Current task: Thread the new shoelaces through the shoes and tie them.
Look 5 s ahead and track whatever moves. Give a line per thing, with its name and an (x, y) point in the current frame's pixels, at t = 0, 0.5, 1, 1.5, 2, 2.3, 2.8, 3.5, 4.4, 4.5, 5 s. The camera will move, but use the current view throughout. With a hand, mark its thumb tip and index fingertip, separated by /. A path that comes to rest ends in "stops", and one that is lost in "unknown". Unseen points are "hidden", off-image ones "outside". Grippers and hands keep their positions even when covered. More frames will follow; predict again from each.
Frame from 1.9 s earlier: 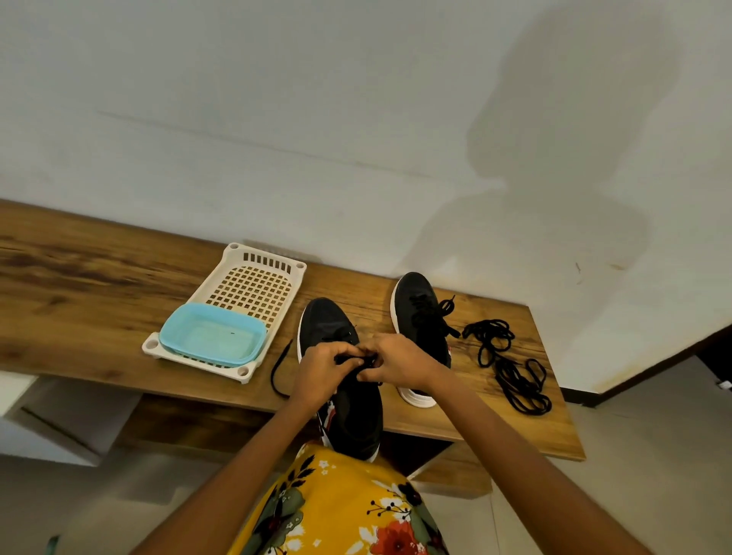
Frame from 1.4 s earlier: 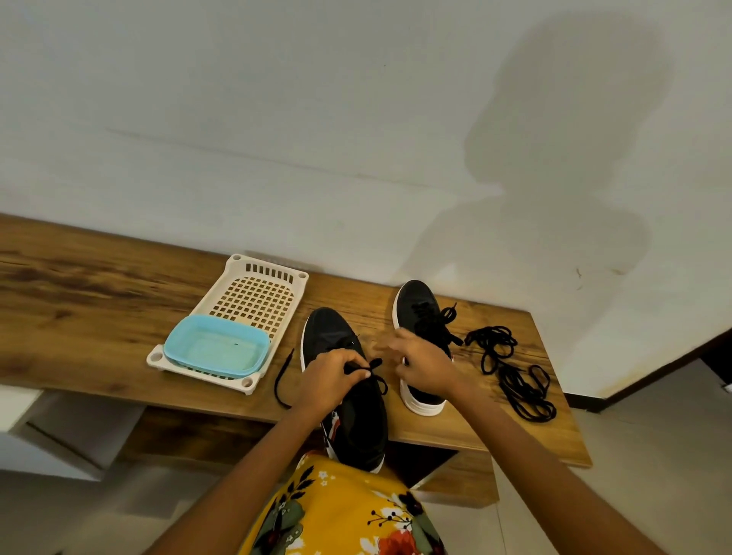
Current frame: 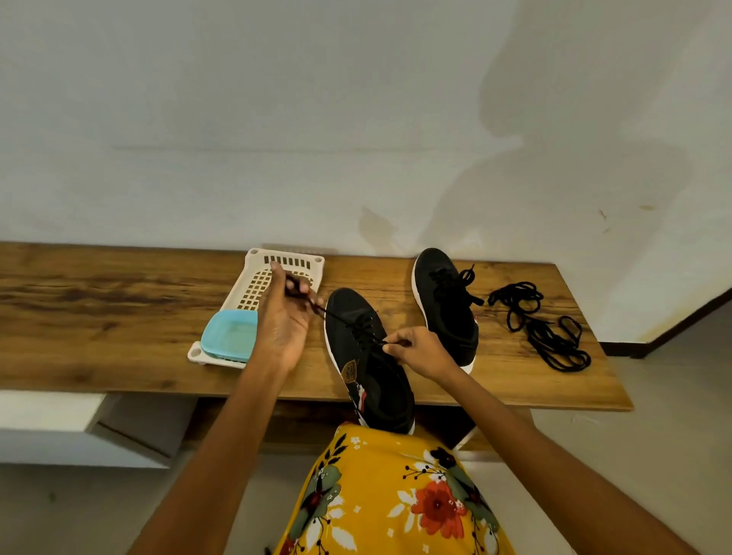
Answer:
black shoelace: (349, 324) (364, 340) (373, 341) (381, 342) (378, 337) (375, 337) (364, 337) (361, 344) (362, 342) stops
left hand: (278, 261)/(295, 280) (346, 333)/(341, 349) (362, 321)/(366, 330) (379, 339)/(384, 333) (374, 339)/(374, 341) (369, 329)/(377, 328) (340, 307)/(339, 308) (350, 352)/(347, 356) (358, 352)/(357, 352) (357, 351)/(355, 352) (349, 308)/(353, 329)
right hand: (385, 346)/(380, 343) (384, 348)/(378, 343) (383, 346)/(376, 345) (383, 345)/(378, 343) (375, 336)/(382, 330) (376, 338)/(383, 334) (374, 341)/(374, 334) (368, 339)/(367, 334) (368, 339)/(368, 336) stops

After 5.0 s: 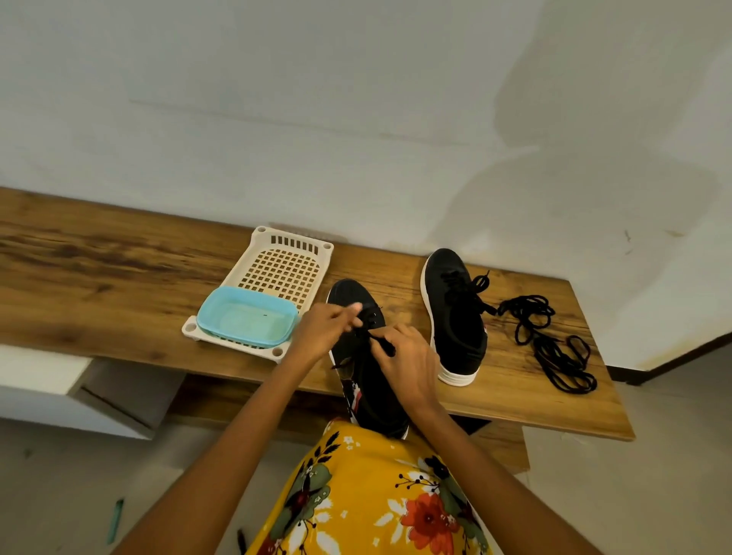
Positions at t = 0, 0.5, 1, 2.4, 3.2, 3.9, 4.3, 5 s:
left hand: (357, 301)/(359, 324) (361, 308)/(360, 321) (363, 363)/(356, 368) (373, 336)/(374, 298) (367, 331)/(366, 333) (368, 332)/(356, 348) (356, 338)/(356, 340) (355, 339)/(358, 332)

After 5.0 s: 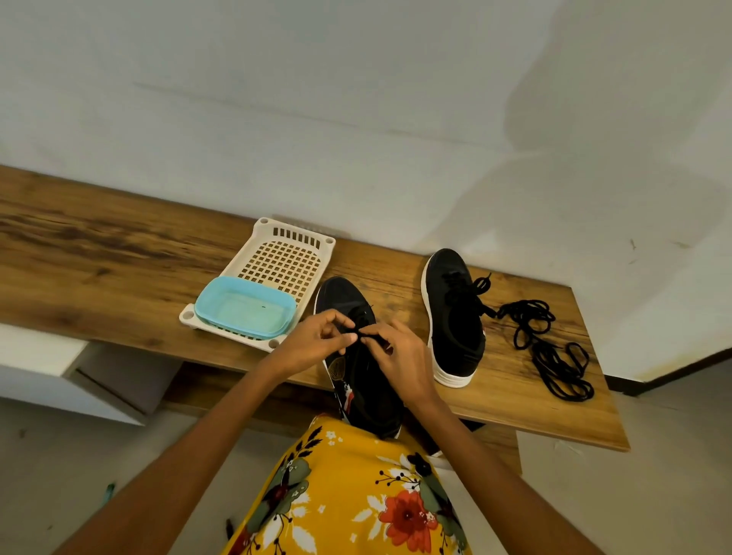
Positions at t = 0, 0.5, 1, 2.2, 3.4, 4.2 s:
black shoelace: (358, 332) (369, 334) (370, 332) (369, 334) (371, 340) (372, 334)
left hand: (352, 335)/(356, 328) (358, 335)/(354, 335) (358, 329)/(360, 330) (363, 343)/(365, 335) (351, 332)/(349, 334) (371, 326)/(365, 334)
right hand: (364, 338)/(360, 327) (385, 338)/(384, 338) (383, 332)/(379, 346) (377, 338)/(373, 327) (398, 345)/(399, 356) (381, 337)/(380, 345)

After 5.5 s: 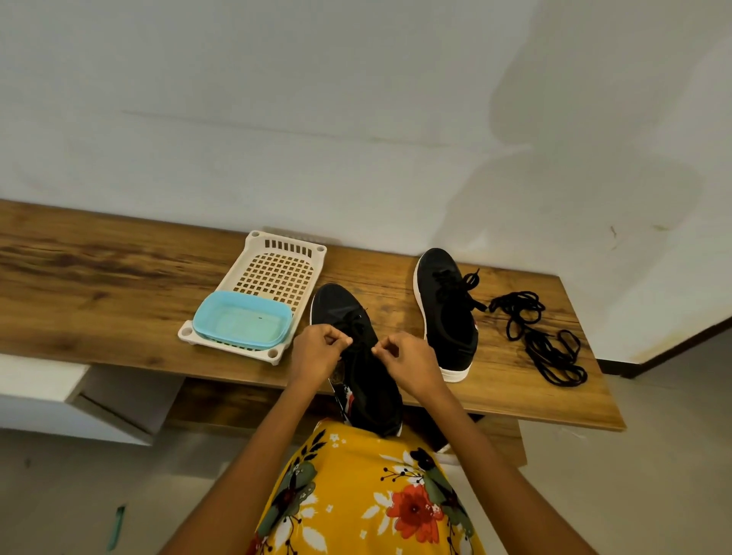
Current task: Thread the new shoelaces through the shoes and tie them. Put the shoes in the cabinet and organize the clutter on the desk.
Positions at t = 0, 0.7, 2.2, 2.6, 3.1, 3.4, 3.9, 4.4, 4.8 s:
black sneaker with white sole: (357, 359) (355, 355) (382, 305) (377, 316) (376, 323) (375, 329) (360, 368) (245, 493) (235, 485)
black sneaker with white sole: (446, 314) (446, 314) (446, 314) (448, 302) (448, 303) (444, 307) (437, 352) (345, 474) (306, 473)
black shoelace: (361, 342) (386, 300) (386, 300) (386, 300) (386, 300) (386, 300) hidden hidden hidden
left hand: (348, 334)/(346, 338) (363, 359)/(340, 348) (407, 364)/(400, 347) (406, 346)/(381, 338) (400, 368)/(386, 340) (395, 374)/(386, 362) (374, 413)/(357, 394) outside/(189, 541) (219, 553)/(207, 540)
right hand: (373, 347)/(374, 350) (378, 376)/(390, 360) (430, 346)/(421, 343) (448, 337)/(467, 325) (451, 363)/(460, 325) (445, 365)/(451, 351) (431, 432)/(442, 409) outside/(371, 481) (286, 552)/(316, 518)

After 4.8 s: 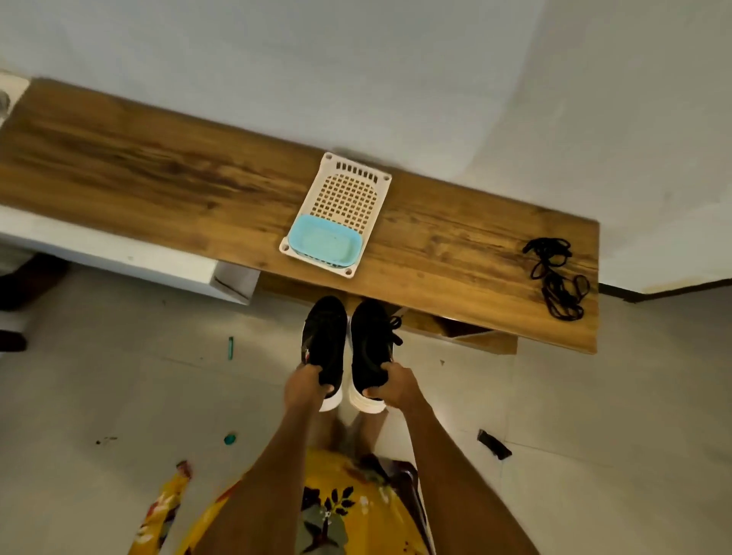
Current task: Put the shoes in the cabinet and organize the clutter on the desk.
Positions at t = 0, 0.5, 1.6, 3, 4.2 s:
black sneaker with white sole: (324, 349) (330, 310) (336, 300) (320, 293) (320, 293)
black sneaker with white sole: (372, 352) (359, 311) (366, 306) (352, 299) (352, 299)
black pen: (327, 372) (327, 372) (327, 372) (325, 377) (268, 340)
small teal tube: (230, 348) (230, 348) (230, 348) (230, 348) (252, 337)
left hand: (330, 387)/(321, 379) (329, 339)/(329, 330) (338, 313)/(329, 298) (295, 379)/(295, 373) (252, 345)/(251, 339)
right hand: (366, 392)/(379, 378) (356, 329)/(362, 318) (366, 323)/(371, 306) (322, 367)/(327, 373) (264, 334)/(263, 334)

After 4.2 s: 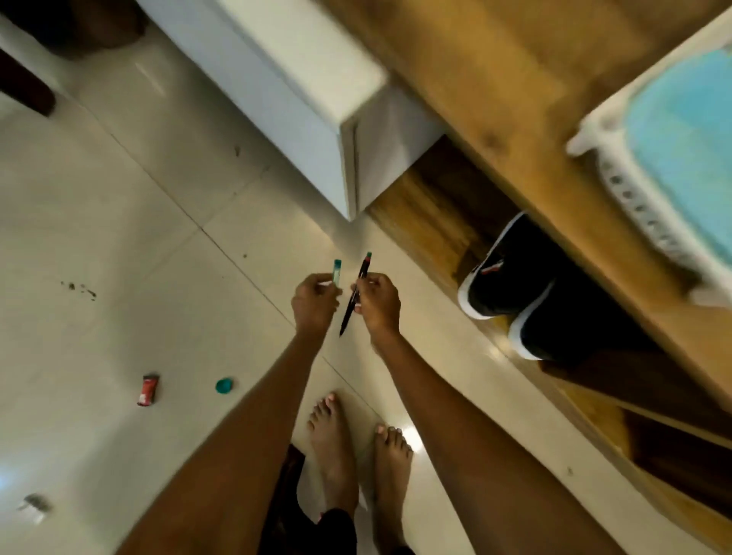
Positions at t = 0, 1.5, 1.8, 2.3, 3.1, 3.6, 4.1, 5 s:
black pen: (356, 294) (638, 102) stops
small teal tube: (336, 274) outside hidden hidden hidden hidden hidden outside
round teal cap: (224, 386) (224, 386) (224, 386) (224, 386) (216, 387) (207, 351) (244, 344) outside
small red container: (149, 390) (149, 390) (149, 390) (149, 390) (149, 390) (151, 386) (194, 368) outside
left hand: (329, 286)/(332, 276) outside outside (173, 398)/(202, 395) (171, 414)/(172, 409) (143, 395)/(139, 394) (197, 368)/(193, 374) outside
right hand: (357, 282)/(356, 281) outside outside (204, 378)/(196, 389) (212, 396)/(210, 381) (199, 358)/(199, 344) (221, 357)/(233, 337) outside

